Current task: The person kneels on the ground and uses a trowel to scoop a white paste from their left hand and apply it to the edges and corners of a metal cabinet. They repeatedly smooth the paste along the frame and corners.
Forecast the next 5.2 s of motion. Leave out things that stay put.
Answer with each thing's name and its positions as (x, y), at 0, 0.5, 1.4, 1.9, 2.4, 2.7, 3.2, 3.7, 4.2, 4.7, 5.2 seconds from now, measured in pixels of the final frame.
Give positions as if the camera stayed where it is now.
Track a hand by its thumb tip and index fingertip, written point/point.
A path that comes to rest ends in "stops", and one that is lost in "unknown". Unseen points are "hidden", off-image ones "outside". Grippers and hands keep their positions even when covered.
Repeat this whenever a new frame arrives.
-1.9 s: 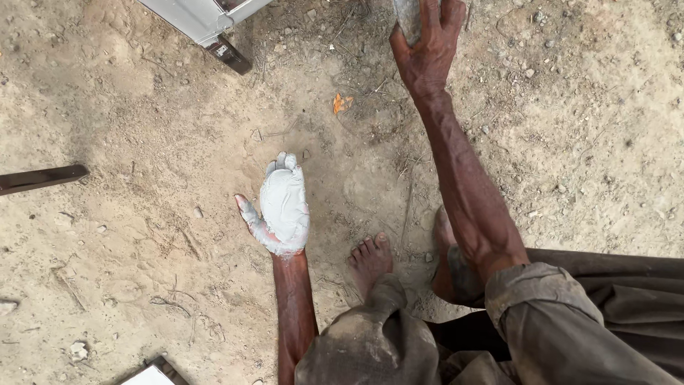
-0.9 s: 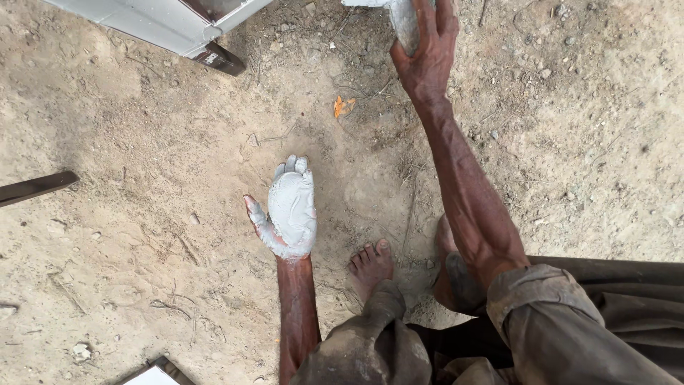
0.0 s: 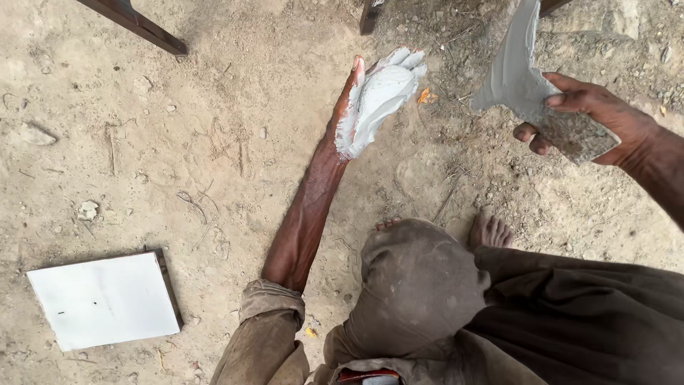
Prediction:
paste-coated metal trowel: (526, 88) (458, 116) (578, 121) (537, 102) (591, 104) (612, 131) outside outside outside outside outside
left hand: (356, 59)/(401, 51) (416, 41)/(433, 45) (507, 16)/(534, 33) (491, 59)/(540, 33) (575, 20)/(553, 22) (510, 20)/(525, 23) (494, 47)/(520, 50) (494, 49)/(517, 53) (495, 57)/(515, 61) (502, 65)/(518, 73) (548, 28)/(607, 5)
right hand: (540, 108)/(515, 84) (481, 128)/(448, 104) (623, 133)/(568, 120) (540, 152)/(550, 100) (599, 149)/(595, 98) (642, 152)/(592, 125) outside outside outside outside outside

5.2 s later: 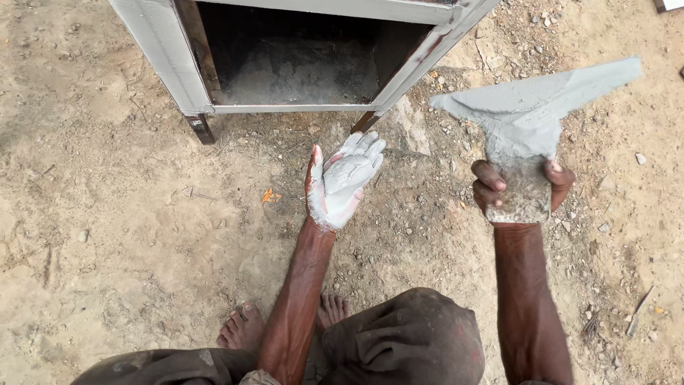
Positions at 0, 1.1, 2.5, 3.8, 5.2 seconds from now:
paste-coated metal trowel: (522, 130) (449, 157) hidden (396, 207) hidden
left hand: (314, 150)/(357, 137) (308, 143)/(343, 142) (332, 172)/(351, 174) (301, 155)/(343, 133) (308, 167)/(330, 166)
right hand: (549, 167)/(515, 115) (449, 191)/(451, 153) (536, 47)/(516, 21) (393, 230)/(397, 190) (484, 85)/(475, 85)

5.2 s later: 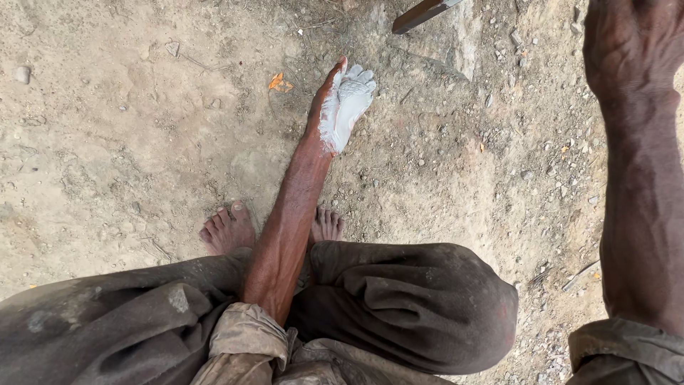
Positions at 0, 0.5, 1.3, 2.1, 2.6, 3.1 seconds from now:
paste-coated metal trowel: hidden hidden hidden hidden (477, 123) (377, 134)
left hand: (341, 56)/(363, 63) (347, 66)/(363, 73) (342, 62)/(360, 69) (343, 73)/(358, 80) (336, 66)/(387, 63) (293, 67)/(338, 41)
right hand: outside (617, 10)/outside (553, 25)/outside unknown

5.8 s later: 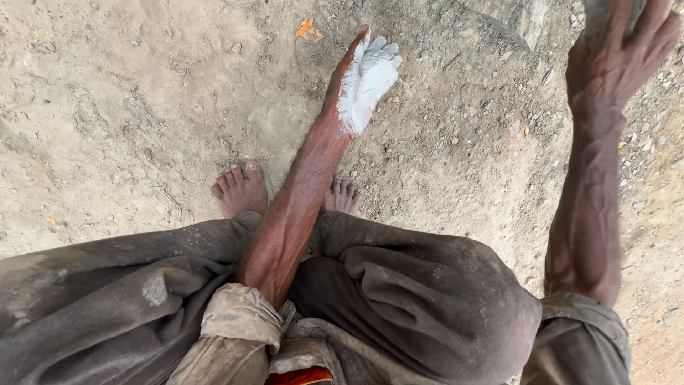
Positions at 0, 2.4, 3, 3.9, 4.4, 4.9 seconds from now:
paste-coated metal trowel: (601, 13) (498, 31) (478, 111) (490, 58) (496, 29) (453, 127)
left hand: (365, 24)/(387, 30) (319, 11)/(360, 1) (362, 39)/(430, 42) (307, 11)/(355, 7) (318, 17)/(361, 14) (356, 32)/(432, 38)
right hand: (608, 16)/outside (515, 30)/(524, 2) (496, 155)/(481, 103) unknown

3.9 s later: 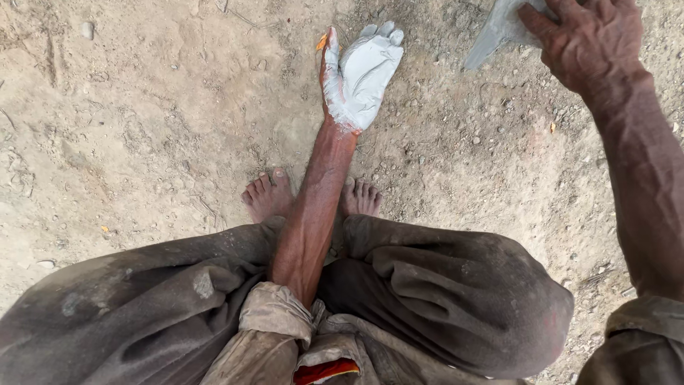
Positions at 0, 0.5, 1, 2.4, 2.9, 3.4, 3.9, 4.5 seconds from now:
paste-coated metal trowel: (509, 57) (514, 28) (475, 126) outside outside (524, 16) (405, 82) (565, 19)
left hand: (328, 27)/(373, 19) (338, 31)/(378, 25) (375, 42)/(449, 42) (340, 20)/(386, 22) (317, 37)/(362, 36) (323, 32)/(359, 30) (359, 18)/(421, 9) (335, 12)/(383, 6)

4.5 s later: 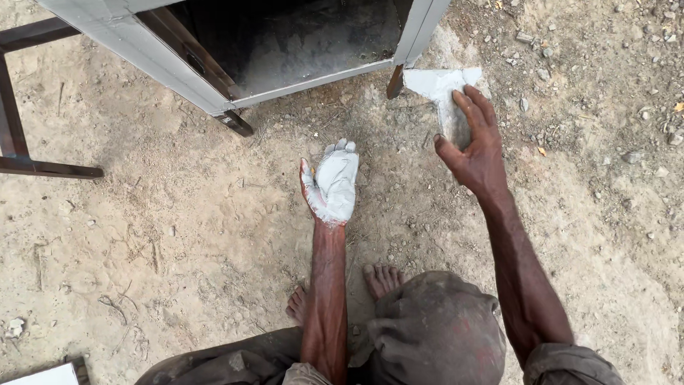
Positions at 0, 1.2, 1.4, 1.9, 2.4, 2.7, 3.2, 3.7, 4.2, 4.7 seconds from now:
paste-coated metal trowel: (447, 96) (411, 102) (434, 71) (441, 163) (430, 154) (409, 137) (403, 167) (416, 153) (418, 25) (418, 23)
left hand: (300, 160)/(331, 142) (299, 166)/(324, 151) (303, 161)/(327, 146) (335, 161)/(377, 141) (285, 169)/(320, 147) (277, 170)/(309, 152) (298, 158)/(325, 142) (287, 145)/(321, 134) (292, 164)/(317, 155) (299, 166)/(322, 160)
right hand: (439, 141)/(455, 96) (448, 123)/(412, 100) (487, 93)/(444, 72) (467, 188)/(428, 155) (428, 175)/(435, 143) (407, 176)/(417, 138) (408, 191)/(406, 153) (418, 172)/(416, 139) (406, 45)/outside (400, 30)/outside

